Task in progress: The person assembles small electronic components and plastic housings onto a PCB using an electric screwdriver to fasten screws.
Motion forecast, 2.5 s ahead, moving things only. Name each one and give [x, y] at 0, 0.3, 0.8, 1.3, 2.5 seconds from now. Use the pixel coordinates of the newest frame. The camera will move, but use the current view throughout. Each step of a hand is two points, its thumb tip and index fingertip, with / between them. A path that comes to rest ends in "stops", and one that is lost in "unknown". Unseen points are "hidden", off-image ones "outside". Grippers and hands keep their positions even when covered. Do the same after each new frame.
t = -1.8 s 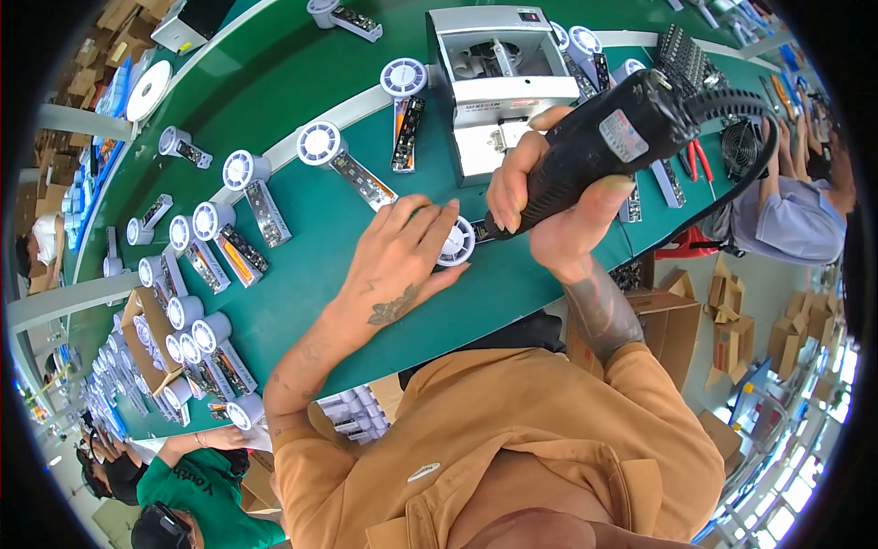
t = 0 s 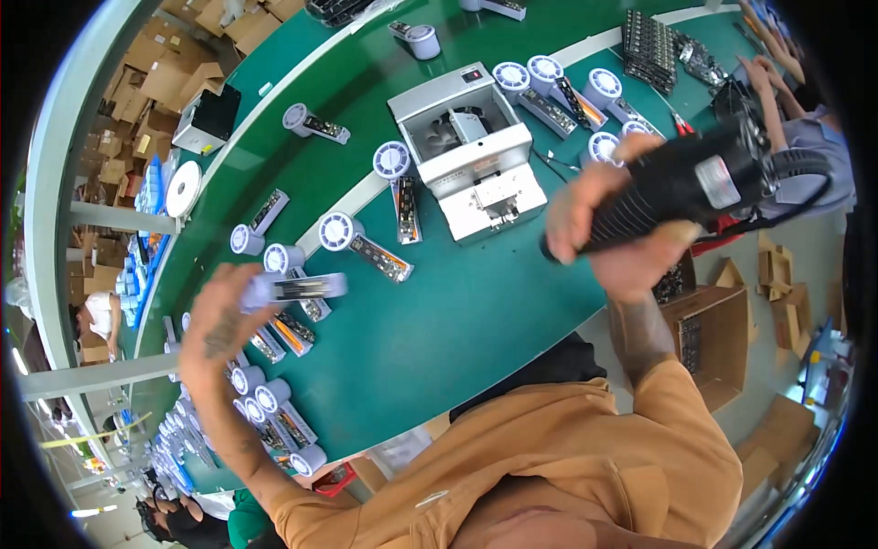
black electric screwdriver: [665, 189] [518, 111] [657, 138] [547, 134] [520, 117]
lavender handheld fan with exposed circuit board: [291, 288] [463, 300] [476, 290] stops
left hand: [265, 312]/[260, 271] [453, 322]/[427, 294] [489, 297]/[481, 274] [489, 290]/[479, 281] [491, 294]/[483, 282]
right hand: [718, 235]/[603, 153] [466, 166]/[476, 116] [733, 207]/[608, 57] [525, 165]/[499, 136] [490, 149]/[476, 112]

